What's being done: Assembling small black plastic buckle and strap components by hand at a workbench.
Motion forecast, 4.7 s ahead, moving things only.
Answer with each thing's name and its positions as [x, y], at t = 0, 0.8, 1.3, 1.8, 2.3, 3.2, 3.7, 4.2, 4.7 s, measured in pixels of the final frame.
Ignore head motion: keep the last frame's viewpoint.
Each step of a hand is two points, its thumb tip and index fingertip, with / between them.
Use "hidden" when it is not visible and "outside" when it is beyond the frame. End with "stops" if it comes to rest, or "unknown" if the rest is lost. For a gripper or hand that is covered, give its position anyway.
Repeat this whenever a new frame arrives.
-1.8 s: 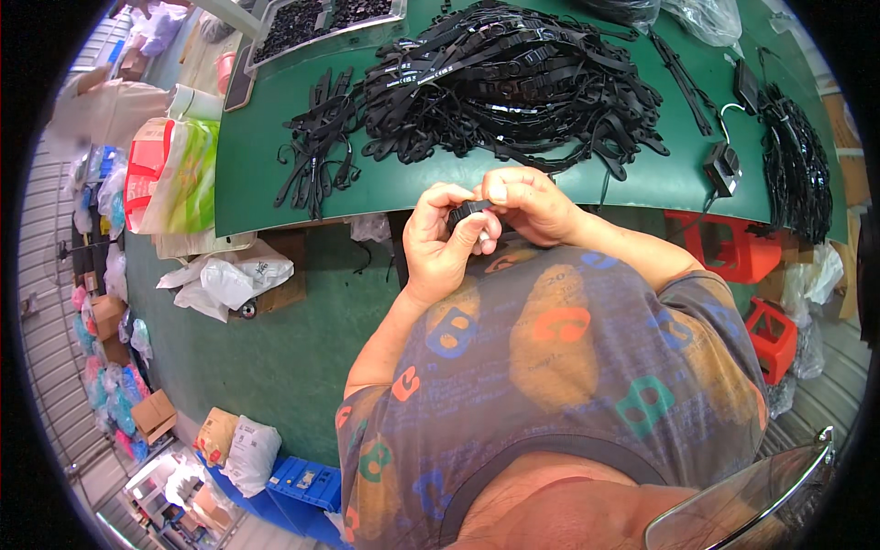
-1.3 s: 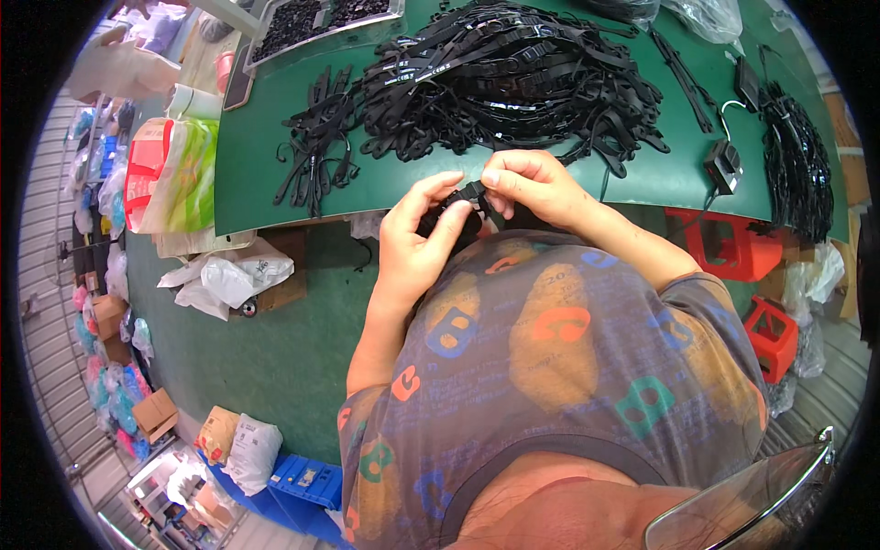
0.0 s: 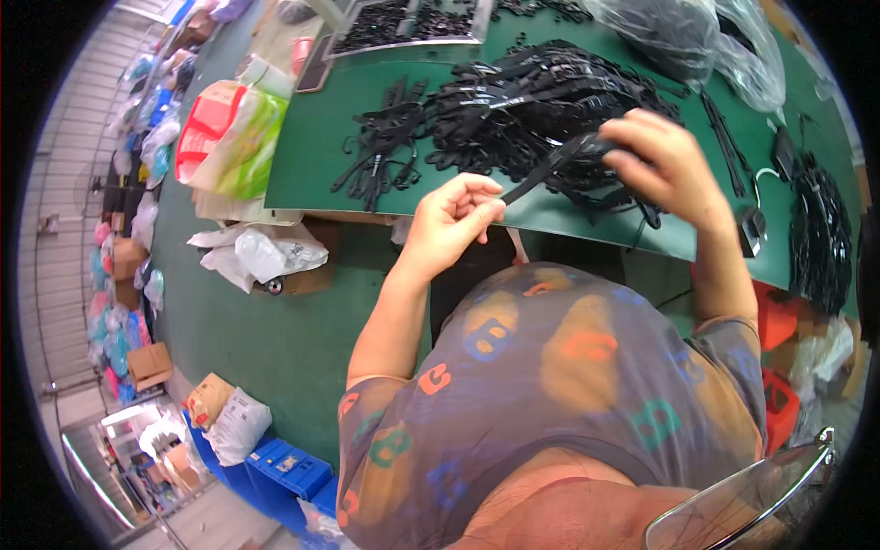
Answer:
black strap with buckle: [561, 155] [557, 73] hidden hidden hidden hidden hidden hidden hidden
black rubber strap: hidden hidden [247, 113] [399, 179] [418, 164] [415, 168] [520, 182] stops
small black plastic buckle: hidden hidden hidden hidden hidden [600, 40] [542, 168] [531, 173] [529, 175]
left hand: [494, 203]/[496, 185] [382, 107]/[371, 116] [225, 109]/[231, 107] [377, 168]/[373, 156] [415, 171]/[410, 154] [407, 177]/[400, 164] [506, 193]/[506, 177] [508, 189]/[507, 173] [514, 191]/[515, 175]
right hand: [613, 160]/[608, 135] [618, 86]/[615, 64] [614, 28]/[606, 23] outside [564, 4]/outside [598, 25]/[581, 37] [520, 122]/[507, 136] [503, 137]/[496, 133] [508, 145]/[499, 135]

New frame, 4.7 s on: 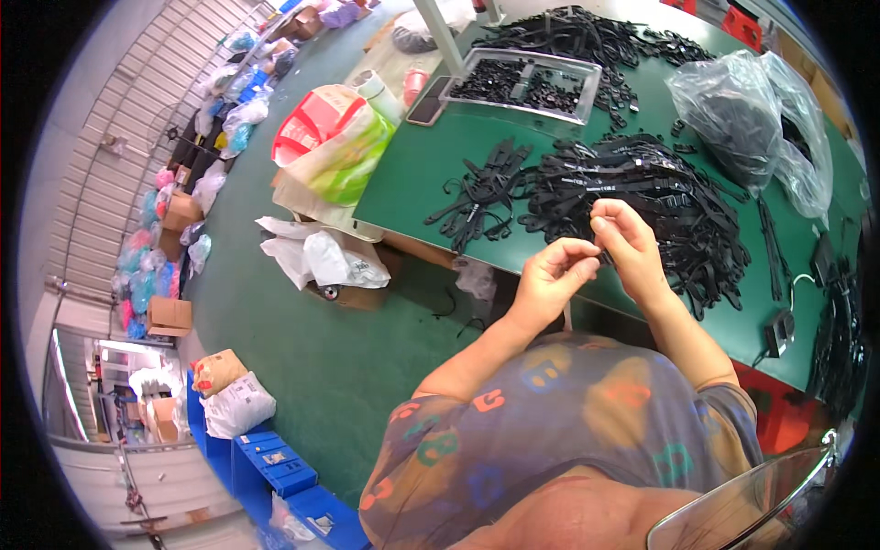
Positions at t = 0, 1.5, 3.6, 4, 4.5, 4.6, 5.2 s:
black rubber strap: [602, 257] [604, 285] [579, 288] [576, 286] [579, 287] [580, 289] [575, 274]
small black plastic buckle: [606, 253] [606, 280] [598, 284] [594, 280] [599, 281] [599, 282] [587, 272]
left hand: [592, 264]/[595, 250] [599, 291]/[590, 297] [599, 297]/[597, 277] [596, 294]/[594, 274] [596, 295]/[595, 275] [595, 295]/[594, 275] [581, 286]/[584, 263]
right hand: [596, 223]/[590, 213] [605, 257]/[600, 245] [608, 287]/[611, 280] [602, 283]/[607, 276] [611, 285]/[613, 278] [608, 284]/[611, 277] [597, 269]/[598, 265]

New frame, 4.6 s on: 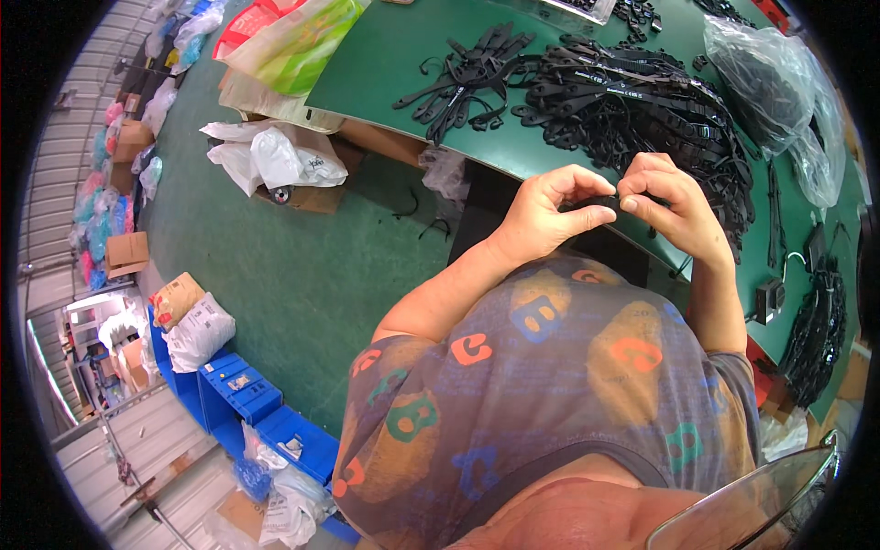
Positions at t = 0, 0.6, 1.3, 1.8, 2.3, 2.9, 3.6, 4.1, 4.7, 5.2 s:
black rubber strap: [588, 203] [584, 185] [587, 182] [586, 179] [581, 177] [567, 179] [580, 174] [590, 179] [576, 188] [585, 193]
small black plastic buckle: [613, 201] [598, 185] [601, 185] [596, 183] [588, 179] [578, 178] [586, 176] [602, 182] [606, 192] [606, 194]
left hand: [606, 215]/[607, 191] [589, 200]/[595, 174] [584, 193]/[590, 171] [577, 188]/[584, 166] [578, 189]/[585, 164] [575, 188]/[580, 164] [571, 173]/[572, 170] [575, 182]/[578, 171] [588, 207]/[590, 168] [592, 208]/[597, 179]
right hand: [625, 205]/[628, 198] [613, 185]/[612, 180] [615, 180]/[611, 184] [614, 179]/[612, 182] [598, 179]/[601, 179] [593, 187]/[599, 185] [588, 195]/[594, 168] [602, 198]/[599, 170] [623, 197]/[613, 182] [621, 204]/[617, 191]

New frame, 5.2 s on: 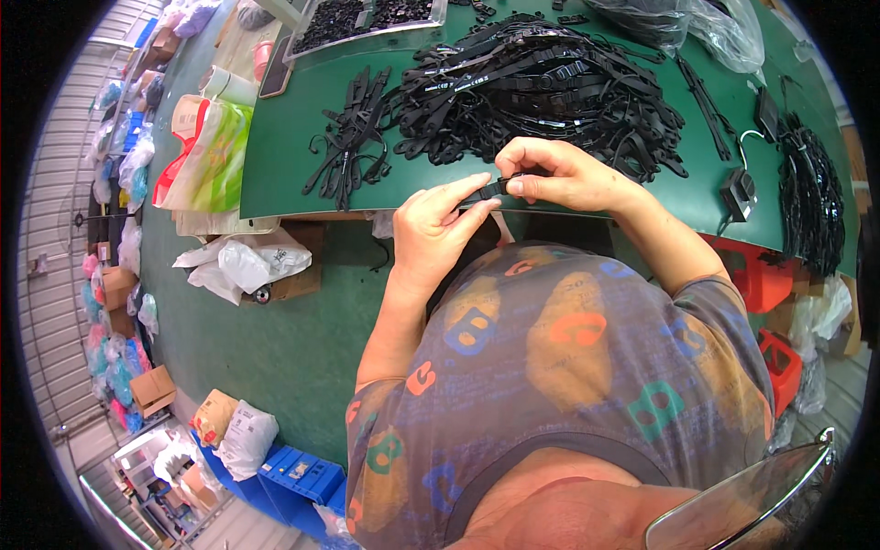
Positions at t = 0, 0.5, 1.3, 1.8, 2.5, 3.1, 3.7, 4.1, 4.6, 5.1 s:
black rubber strap: [476, 197] [479, 213] [483, 211] [497, 182] [480, 193] [486, 195] [484, 193] [482, 192] [483, 199] [483, 208]
small black plastic buckle: [496, 187] [485, 203] [484, 190] [497, 173] [478, 178] [487, 184] [493, 184] [497, 185] [485, 189] [496, 194]
black rubber strap: hidden hidden [686, 62] [668, 97] [499, 182] [506, 189] [508, 182] [510, 177] [494, 189] [516, 188]
left hand: [491, 206]/[482, 178] [509, 218]/[492, 189] [472, 191]/[485, 193] [490, 176]/[499, 184] [469, 182]/[482, 191] [475, 187]/[492, 191] [487, 191]/[494, 179] [487, 197]/[490, 188] [470, 193]/[470, 155] [467, 197]/[482, 192]
right hand: [513, 190]/[505, 179] [507, 213]/[510, 204] [678, 68]/[688, 70] [671, 89]/[647, 74] [504, 168]/[494, 170] [503, 169]/[493, 177] [497, 195]/[522, 185] [515, 168]/[521, 188] [499, 210]/[488, 176] [509, 208]/[492, 184]

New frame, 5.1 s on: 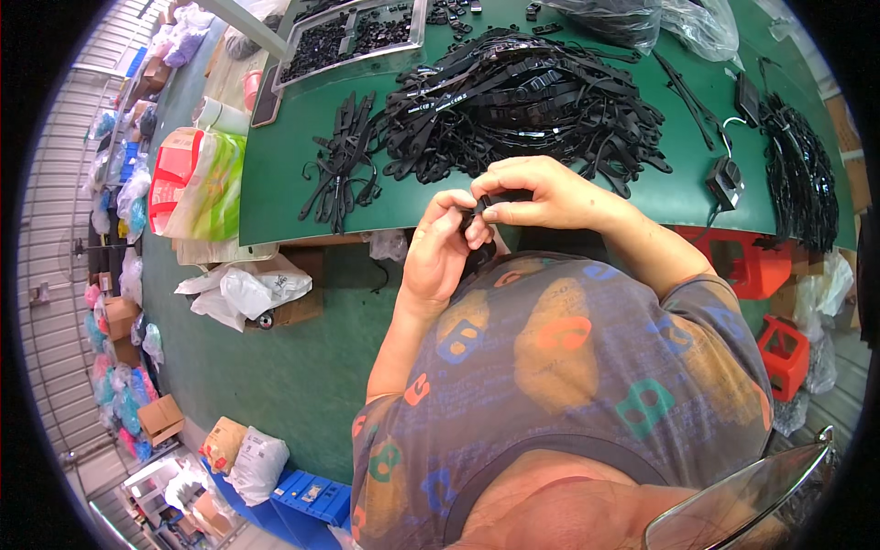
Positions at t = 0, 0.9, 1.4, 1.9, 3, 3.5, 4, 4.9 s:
black rubber strap: [470, 223] [474, 226] [478, 219] [467, 230] [464, 220] [469, 221] [471, 218] [457, 105]
black rubber strap: [500, 201] [500, 209] [497, 201] [488, 217] [500, 197] [508, 198] [495, 202] [545, 64]
left hand: [454, 213]/[467, 208] [468, 216]/[464, 222] [474, 212]/[459, 207] [495, 226]/[488, 202] [473, 224]/[468, 183] [478, 225]/[464, 178] [474, 225]/[455, 176] [279, 174]/[280, 169]
right hand: [495, 220]/[477, 199] [494, 227]/[473, 205] [493, 217]/[486, 192] [494, 211]/[503, 226] [490, 169]/[477, 165] [497, 158]/[481, 164] [499, 216]/[485, 192] [580, 67]/[568, 51]

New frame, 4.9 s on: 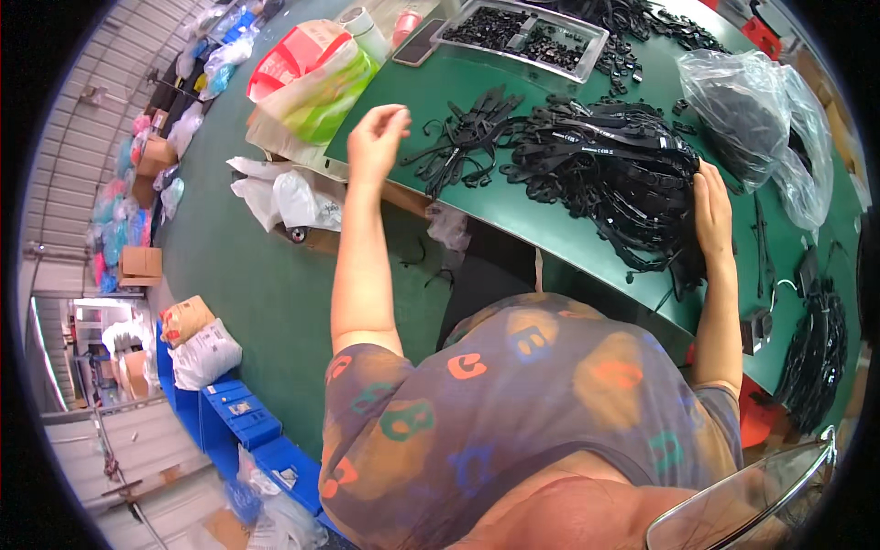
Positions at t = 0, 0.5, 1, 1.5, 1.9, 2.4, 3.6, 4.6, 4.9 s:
black rubber strap: hidden hidden [384, 78] [391, 142] [462, 186] [535, 260] [485, 251] [498, 257] [496, 254]
small black plastic buckle: hidden hidden hidden [636, 66] [668, 54] [563, 224] [496, 241] [503, 251] [504, 248]
left hand: [407, 113]/[409, 110] [495, 116]/[493, 113] [379, 49]/[374, 49] [394, 160]/[384, 139] [459, 177]/[460, 165] [520, 266]/[523, 252] [474, 255]/[476, 245] [495, 268]/[493, 274] [488, 265]/[488, 276]
right hand: [699, 177]/[696, 158] [701, 176]/[696, 158] [717, 115]/[714, 103] [636, 78]/[642, 76] [677, 54]/[664, 55] [553, 185]/[550, 223] [477, 217]/[475, 208] [503, 217]/[497, 202] [503, 222]/[498, 206]

